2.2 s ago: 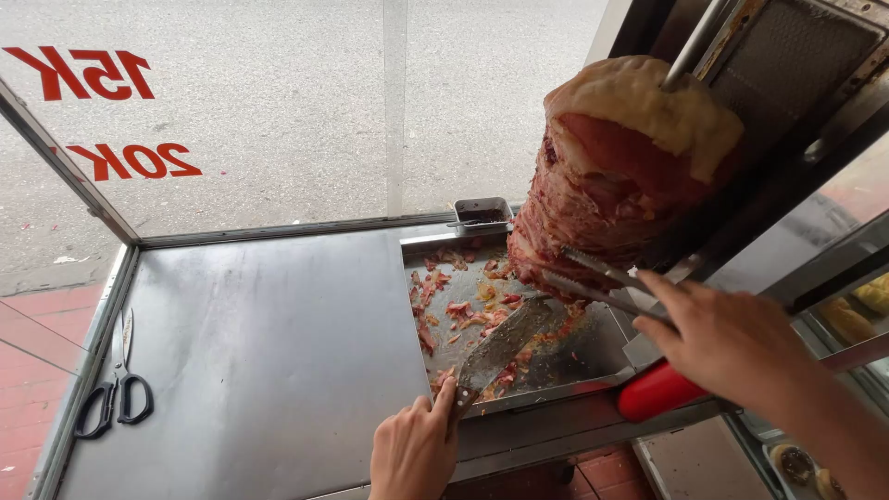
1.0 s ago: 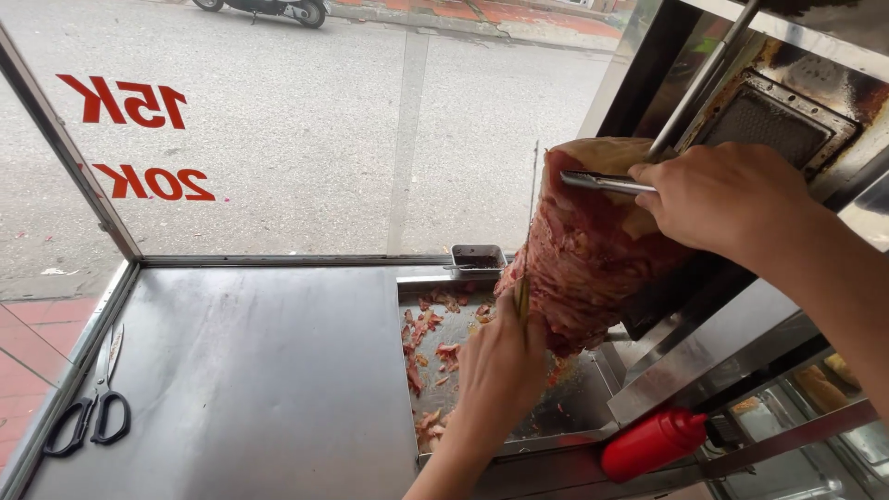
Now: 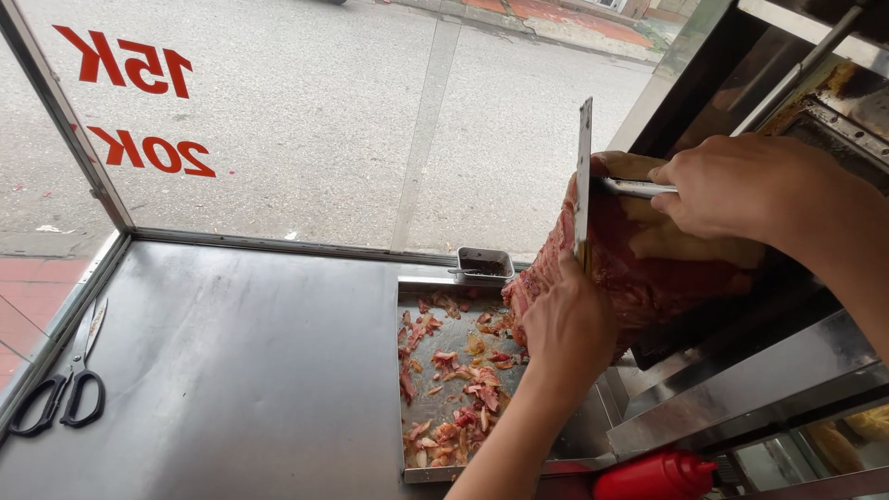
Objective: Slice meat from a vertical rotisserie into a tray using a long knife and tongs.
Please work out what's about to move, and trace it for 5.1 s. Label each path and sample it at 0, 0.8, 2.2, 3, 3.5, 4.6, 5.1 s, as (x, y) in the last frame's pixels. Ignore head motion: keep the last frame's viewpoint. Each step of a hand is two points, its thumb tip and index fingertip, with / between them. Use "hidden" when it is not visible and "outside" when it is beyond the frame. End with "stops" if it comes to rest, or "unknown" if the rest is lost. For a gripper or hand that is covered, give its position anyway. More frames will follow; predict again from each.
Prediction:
long knife with yellowish handle: (583, 201) (571, 233) (562, 255) (557, 258) (557, 270) (544, 286) (529, 340)
metal tongs: (653, 189) (642, 192) (657, 214) stops
left hand: (586, 288)/(564, 262) (586, 316)/(551, 285) (577, 338)/(544, 310) (570, 328)/(553, 327) (565, 347)/(548, 338) (550, 357)/(523, 336) (531, 422)/(498, 382)
right hand: (673, 201)/(687, 202) (665, 201)/(672, 191) (682, 228)/(690, 205) (686, 232)/(694, 206) (686, 234)/(696, 206) (694, 242)/(703, 209) (694, 243)/(703, 209)

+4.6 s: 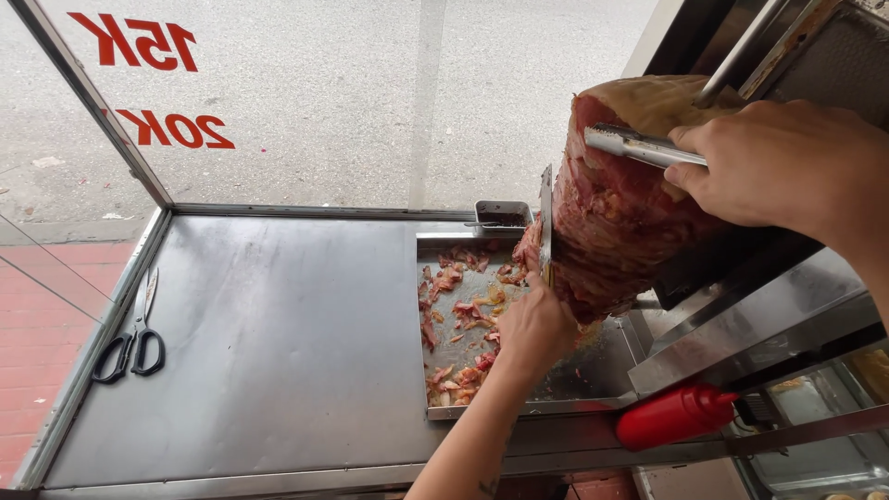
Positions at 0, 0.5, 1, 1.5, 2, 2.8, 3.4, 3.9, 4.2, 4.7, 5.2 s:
long knife with yellowish handle: (546, 233) (534, 287) (532, 280) (526, 270) (473, 326) (408, 318) (481, 319) (472, 318) (463, 339) (449, 296) (505, 227)
metal tongs: (653, 151) (650, 151) (652, 157) (655, 160) (670, 198) (499, 320) (506, 341) (521, 350) (527, 355) (588, 322) (636, 132)
left hand: (553, 301)/(528, 284) (537, 364)/(505, 328) (538, 350)/(511, 321) (534, 335)/(507, 313) (470, 386)/(467, 373) (386, 371)/(394, 373) (476, 351)/(484, 361) (472, 344)/(472, 352) (456, 370)/(459, 379) (437, 351)/(442, 334) (501, 294)/(500, 267)
right hand: (683, 168)/(697, 135) (684, 170)/(697, 135) (683, 178)/(698, 139) (689, 182)/(702, 153) (697, 245)/(722, 197) (495, 342)/(494, 340) (502, 350)/(508, 343) (528, 371)/(540, 371) (538, 382)/(554, 385) (594, 356)/(618, 342) (675, 160)/(690, 114)

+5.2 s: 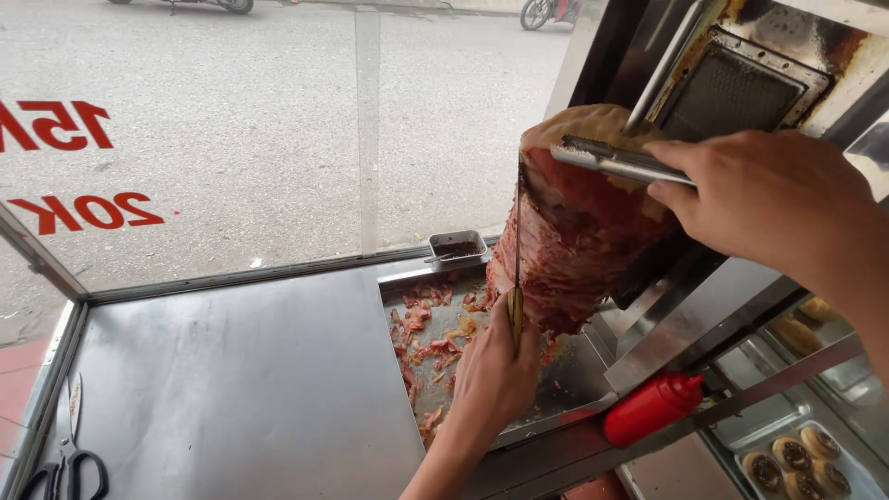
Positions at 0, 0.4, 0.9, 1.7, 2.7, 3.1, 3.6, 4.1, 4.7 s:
long knife with yellowish handle: (517, 264) (557, 210) (553, 183) (541, 214) (544, 251) (552, 262) (556, 251) (546, 216) (544, 278)
metal tongs: (629, 164) (611, 158) (609, 142) (609, 149) (614, 156) (620, 157) (626, 161) stops
left hand: (529, 330)/(516, 302) (581, 297)/(537, 266) (572, 268)/(541, 253) (570, 293)/(529, 261) (571, 343)/(530, 307) (577, 348)/(538, 313) (581, 326)/(542, 301) (570, 285)/(552, 287) (571, 361)/(531, 331)
right hand: (672, 187)/(671, 144) (643, 169)/(656, 159) (629, 148)/(648, 148) (639, 154)/(651, 135) (642, 163)/(652, 142) (650, 166)/(658, 149) (655, 168)/(658, 147) (652, 170)/(660, 143) (655, 177)/(661, 149)

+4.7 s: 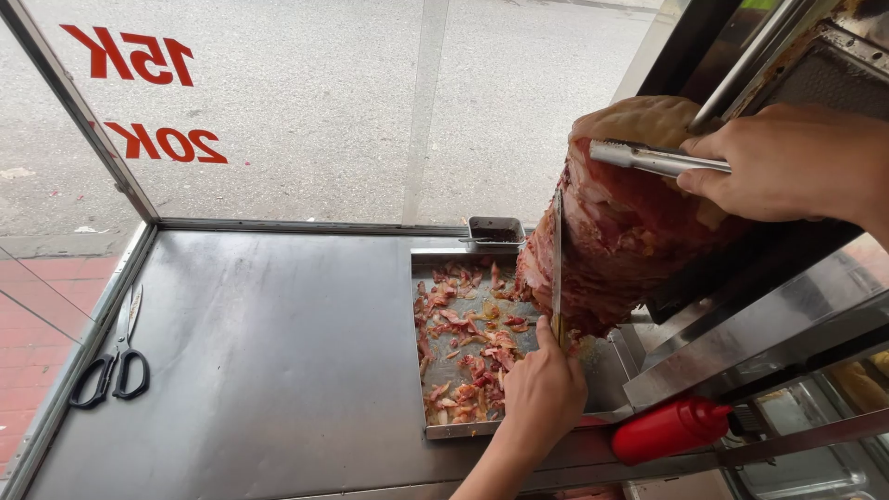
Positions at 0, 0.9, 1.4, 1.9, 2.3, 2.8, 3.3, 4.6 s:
long knife with yellowish handle: (557, 271) (553, 237) (552, 271) (546, 284) (544, 291) (543, 263) (538, 255) (530, 304)
metal tongs: (660, 161) (662, 165) (662, 169) (663, 167) (664, 170) (667, 174) (667, 177) (675, 186)
left hand: (568, 360)/(534, 322) (559, 300)/(535, 289) (561, 355)/(526, 318) (553, 363)/(519, 330) (548, 370)/(517, 333) (551, 325)/(536, 328) (541, 312)/(529, 317) (537, 375)/(507, 348)
right hand: (691, 178)/(708, 149) (695, 185)/(709, 152) (694, 190)/(707, 157) (692, 189)/(706, 154) (698, 190)/(708, 156) (701, 198)/(711, 163) (702, 199)/(713, 163) (712, 210)/(722, 174)

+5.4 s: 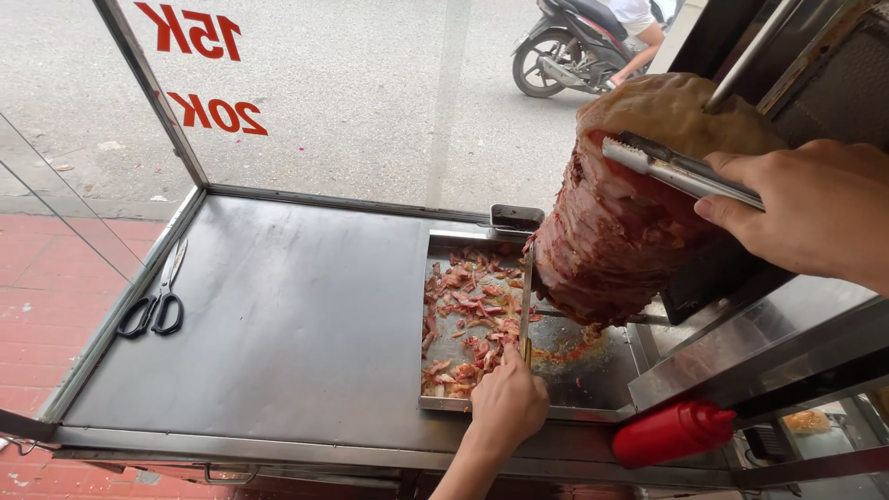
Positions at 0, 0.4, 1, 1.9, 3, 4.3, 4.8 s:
long knife with yellowish handle: (526, 306) (461, 310) (403, 274) (413, 307) (433, 325) (559, 153) (562, 137)
metal tongs: (682, 172) (687, 199) (500, 284) (504, 307) (518, 351) (647, 94) (645, 95)
left hand: (529, 377)/(505, 351) (449, 371)/(449, 367) (374, 312)/(391, 312) (389, 347)/(399, 351) (410, 358)/(413, 366) (555, 248)/(528, 212) (562, 226)/(541, 199)
right hand: (715, 201)/(730, 160) (710, 239)/(720, 185) (487, 296)/(497, 313) (494, 316)/(503, 323) (523, 338)/(512, 353) (661, 93)/(690, 97) (663, 93)/(690, 90)

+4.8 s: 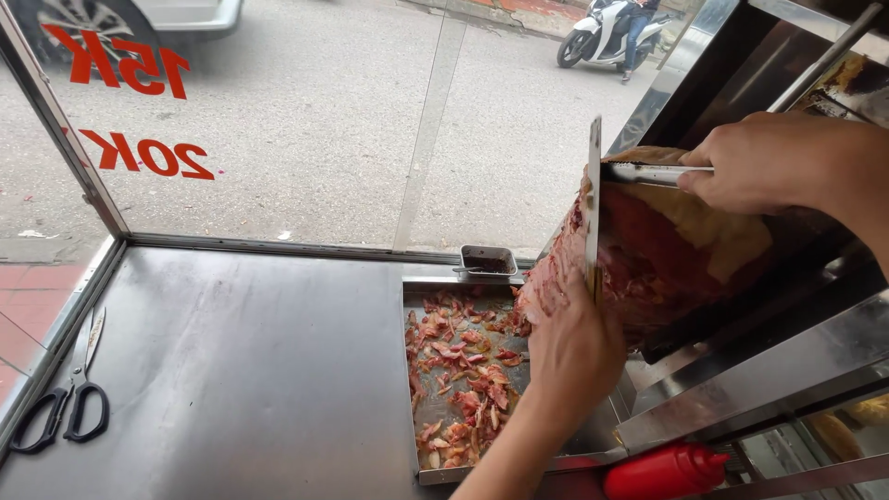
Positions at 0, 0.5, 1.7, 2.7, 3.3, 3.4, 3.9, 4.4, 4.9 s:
long knife with yellowish handle: (593, 215) (586, 238) (584, 240) (581, 263) (576, 251) (575, 241) (576, 289) (560, 320) (576, 276)
metal tongs: (664, 175) (665, 179) (666, 192) (670, 199) (676, 207) (676, 206) (678, 207) (680, 212) (696, 228)
left hand: (603, 308)/(570, 274) (600, 330)/(561, 292) (600, 330)/(560, 294) (587, 349)/(555, 308) (595, 326)/(561, 300) (592, 319)/(569, 314) (589, 377)/(550, 335) (576, 397)/(539, 362) (594, 359)/(558, 329)
right hand: (689, 179)/(704, 172) (696, 184)/(710, 175) (701, 199)/(711, 188) (702, 209)/(715, 191) (711, 218)/(717, 198) (710, 218)/(718, 198) (710, 218)/(718, 196) (716, 223)/(721, 200) (736, 246)/(735, 217)

